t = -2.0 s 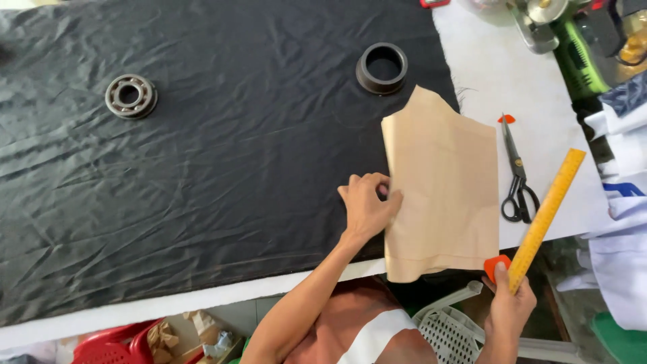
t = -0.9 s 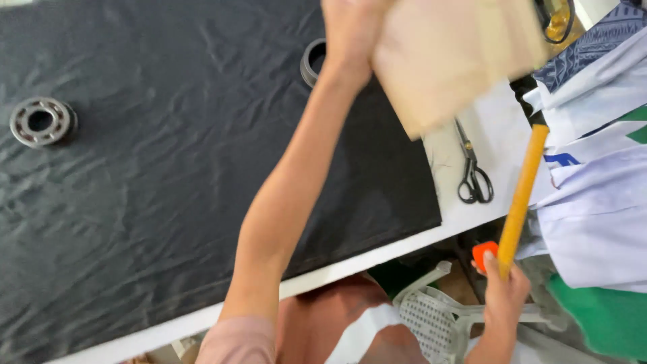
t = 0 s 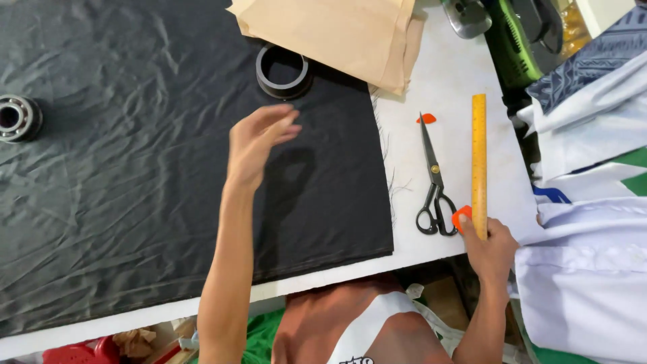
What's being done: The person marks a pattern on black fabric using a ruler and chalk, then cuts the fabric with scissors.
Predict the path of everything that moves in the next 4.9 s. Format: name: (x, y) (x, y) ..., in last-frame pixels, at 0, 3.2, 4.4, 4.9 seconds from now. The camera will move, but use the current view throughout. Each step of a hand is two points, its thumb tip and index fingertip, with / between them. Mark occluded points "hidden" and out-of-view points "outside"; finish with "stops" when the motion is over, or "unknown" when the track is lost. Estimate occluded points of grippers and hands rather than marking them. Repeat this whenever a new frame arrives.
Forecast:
black-handled tailor's scissors: (435, 177) (423, 199) (263, 255) (265, 249)
right hand: (461, 220)/(473, 234) (428, 231)/(425, 200) (286, 293)/(269, 264) (284, 297)/(268, 256)

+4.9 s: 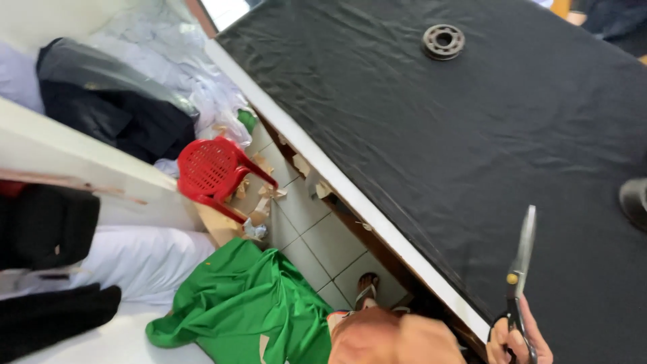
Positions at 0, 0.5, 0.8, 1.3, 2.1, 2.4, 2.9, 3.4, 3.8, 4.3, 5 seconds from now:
black-handled tailor's scissors: (514, 285) (542, 326) outside outside outside outside outside outside outside outside outside
left hand: (444, 353)/(436, 363) (328, 333)/(319, 338) (330, 325)/(336, 330) (392, 307)/(392, 300) outside/(493, 323) outside/(495, 323) stops
right hand: (512, 335)/(520, 294) outside/(548, 335) outside outside outside outside outside outside outside outside outside

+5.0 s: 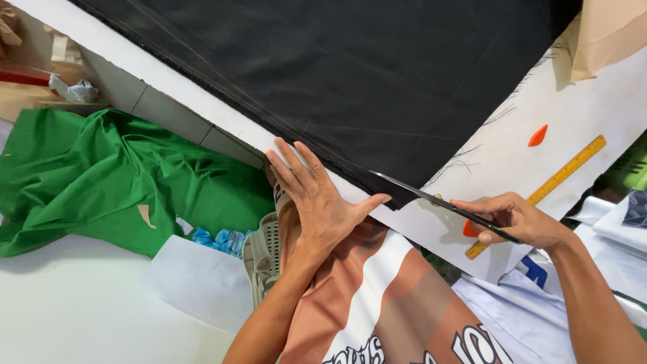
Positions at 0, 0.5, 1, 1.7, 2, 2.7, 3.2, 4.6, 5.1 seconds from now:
black-handled tailor's scissors: (447, 205) (440, 204) (429, 200) (417, 198) (400, 194) (394, 193) (385, 189) (371, 183) (363, 176)
left hand: (392, 194)/(298, 145) (392, 194)/(298, 144) (392, 195)/(297, 145) (392, 196)/(296, 144) (390, 197)/(295, 144) (389, 199)/(296, 144) (387, 200)/(296, 144) (324, 157)/(232, 102) (323, 159)/(230, 101)
right hand: (477, 239)/(450, 206) (470, 238)/(443, 204) (459, 236)/(437, 202) (442, 235)/(421, 197) (425, 233)/(407, 192) (421, 234)/(406, 194) (409, 229)/(394, 187) (395, 223)/(382, 184) (389, 217)/(375, 176)

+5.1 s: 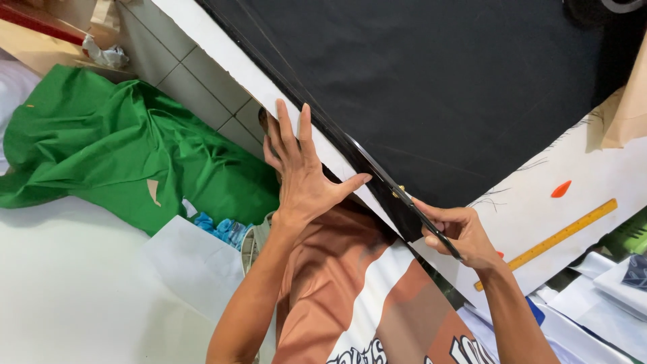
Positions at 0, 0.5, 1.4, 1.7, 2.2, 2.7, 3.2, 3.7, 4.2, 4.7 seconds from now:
black-handled tailor's scissors: (403, 197) (398, 192) (384, 176) (377, 170) (372, 165) (363, 159) (354, 147) (350, 143) (342, 128) (335, 119)
left hand: (371, 175)/(306, 108) (370, 174)/(304, 106) (370, 174)/(300, 105) (369, 179)/(302, 100) (367, 177)/(302, 98) (364, 177)/(303, 99) (364, 176)/(301, 97) (364, 177)/(301, 99) (359, 179)/(300, 98) (349, 174)/(300, 101)
right hand: (425, 240)/(413, 199) (418, 234)/(408, 194) (405, 217)/(395, 179) (400, 216)/(393, 173) (392, 211)/(387, 170) (383, 205)/(378, 163) (373, 194)/(369, 153) (369, 189)/(365, 148) (363, 175)/(358, 135) (356, 166)/(350, 126)

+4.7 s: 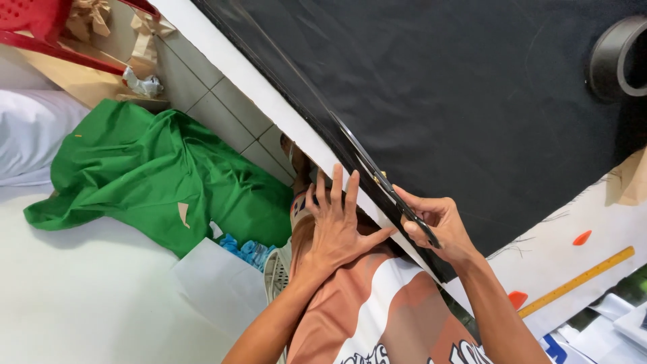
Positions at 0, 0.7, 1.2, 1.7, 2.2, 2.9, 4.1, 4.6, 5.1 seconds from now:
black-handled tailor's scissors: (385, 184) (379, 179) (380, 183) (370, 175) (369, 163) (360, 150) (346, 124) (333, 115) (324, 101)
left hand: (396, 232)/(359, 172) (383, 226)/(353, 174) (324, 121)/(252, 48) (327, 128)/(246, 46) (326, 127)/(242, 39) (326, 126)/(241, 38) (322, 126)/(242, 35) stops
right hand: (405, 228)/(398, 190) (398, 223)/(392, 185) (399, 224)/(393, 185) (386, 216)/(382, 178) (385, 212)/(384, 173) (379, 195)/(374, 153) (365, 171)/(361, 131) (354, 162)/(349, 120) (347, 147)/(343, 106)

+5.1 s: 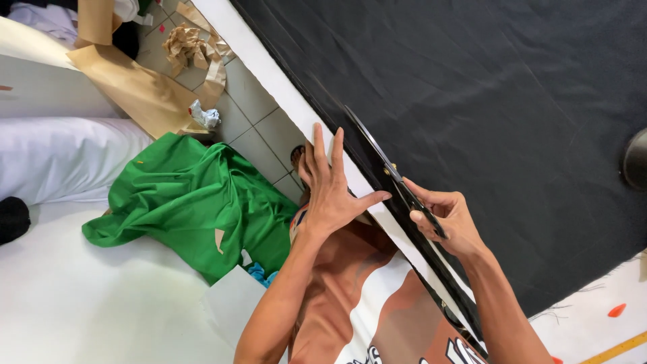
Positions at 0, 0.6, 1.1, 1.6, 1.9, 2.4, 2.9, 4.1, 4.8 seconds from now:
black-handled tailor's scissors: (395, 176) (391, 169) (388, 170) (383, 164) (379, 159) (373, 151) (369, 146) (357, 123) (350, 109)
left hand: (393, 199)/(340, 128) (392, 197)/(339, 127) (362, 155)/(294, 93) (347, 135)/(284, 58) stops
right hand: (414, 217)/(411, 181) (408, 211)/(405, 175) (405, 210)/(402, 174) (402, 205)/(399, 168) (396, 201)/(393, 164) (390, 193)/(387, 157) (384, 189)/(382, 152) (373, 163)/(372, 129) (367, 150)/(365, 116)

